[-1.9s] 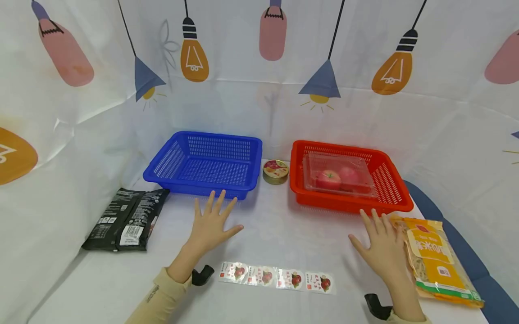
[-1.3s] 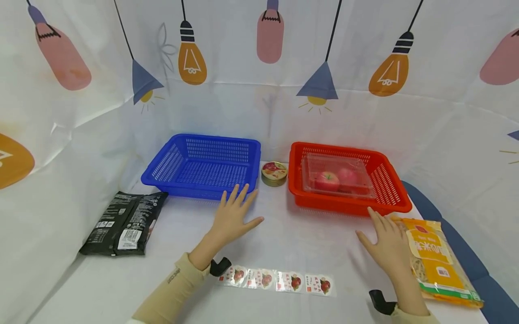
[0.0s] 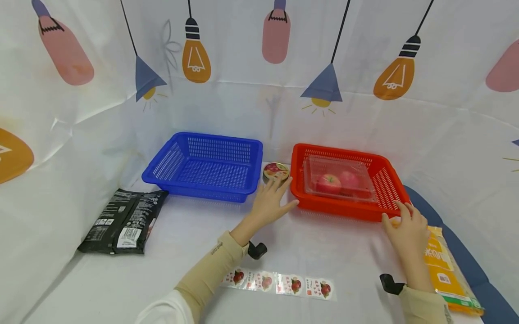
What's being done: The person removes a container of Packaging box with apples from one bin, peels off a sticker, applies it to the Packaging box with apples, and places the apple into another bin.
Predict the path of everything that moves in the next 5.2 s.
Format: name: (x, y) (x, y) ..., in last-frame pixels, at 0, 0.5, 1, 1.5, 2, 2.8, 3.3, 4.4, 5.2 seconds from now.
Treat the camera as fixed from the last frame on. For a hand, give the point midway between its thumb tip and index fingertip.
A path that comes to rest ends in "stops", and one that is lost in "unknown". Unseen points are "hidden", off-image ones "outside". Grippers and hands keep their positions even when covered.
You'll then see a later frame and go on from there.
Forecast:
left hand: (296, 190) (304, 187) (311, 185) unknown
right hand: (398, 209) (405, 205) (408, 204) (413, 206) unknown

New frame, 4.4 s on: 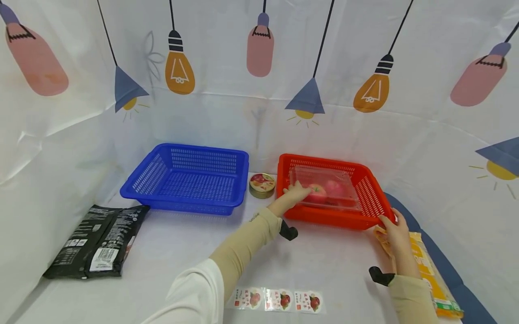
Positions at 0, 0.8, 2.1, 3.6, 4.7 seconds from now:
clear plastic box with two apples: (325, 188) (324, 188) (327, 187) (328, 177) (313, 180)
left hand: (306, 186) (301, 186) (301, 185) (306, 179) (282, 182)

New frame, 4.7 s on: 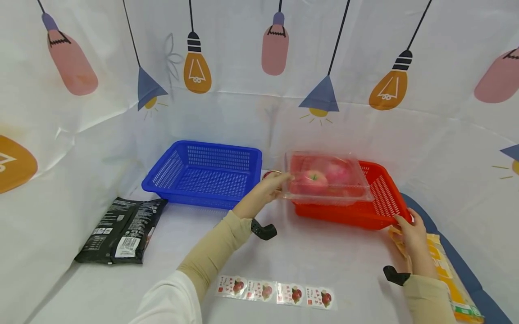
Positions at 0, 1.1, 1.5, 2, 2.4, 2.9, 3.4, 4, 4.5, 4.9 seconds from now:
clear plastic box with two apples: (326, 177) (304, 187) (295, 192) (293, 201) (290, 212) (285, 231) (284, 241) (276, 242) stops
left hand: (295, 179) (265, 191) (255, 197) (250, 207) (244, 218) (240, 235) (241, 246) stops

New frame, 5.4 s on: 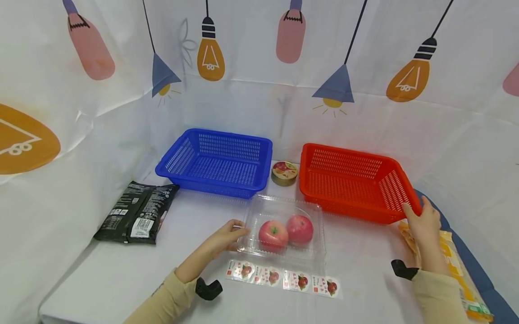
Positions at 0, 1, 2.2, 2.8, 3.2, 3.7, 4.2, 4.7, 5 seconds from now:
left hand: (246, 231) (232, 247) (241, 275) (240, 279) (241, 280) (243, 277) (249, 281) stops
right hand: (422, 201) (332, 215) (281, 254) (261, 300) (266, 299) (259, 294) (242, 290) stops

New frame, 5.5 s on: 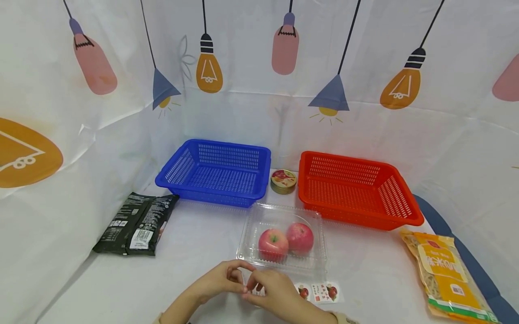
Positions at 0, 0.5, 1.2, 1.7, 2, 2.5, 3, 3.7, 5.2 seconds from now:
apple label sticker: (245, 282) (246, 282) (247, 284) (256, 283) (256, 278) (256, 278) (259, 269) (275, 244) (279, 219)
left hand: (251, 285) (251, 286) (251, 287) (241, 286) (235, 284) (232, 285) (239, 275) (269, 250) (278, 225)
right hand: (245, 299) (245, 298) (247, 298) (259, 289) (263, 286) (268, 282) (272, 274) (275, 255) (292, 217)

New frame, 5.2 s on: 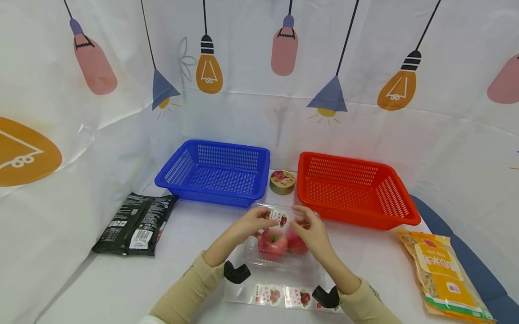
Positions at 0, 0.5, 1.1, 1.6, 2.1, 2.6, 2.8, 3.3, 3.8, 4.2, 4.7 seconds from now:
apple label sticker: (278, 219) (281, 220) (281, 220) (283, 224) stops
left hand: (277, 224) (279, 224) (279, 219) (283, 232) (283, 228) (279, 232) (279, 230) (283, 225) (283, 225) (258, 213) (249, 232)
right hand: (292, 217) (293, 216) (295, 218) (293, 214) (293, 215) (291, 217) (291, 218) (290, 220) (289, 222) (322, 221) (322, 243)

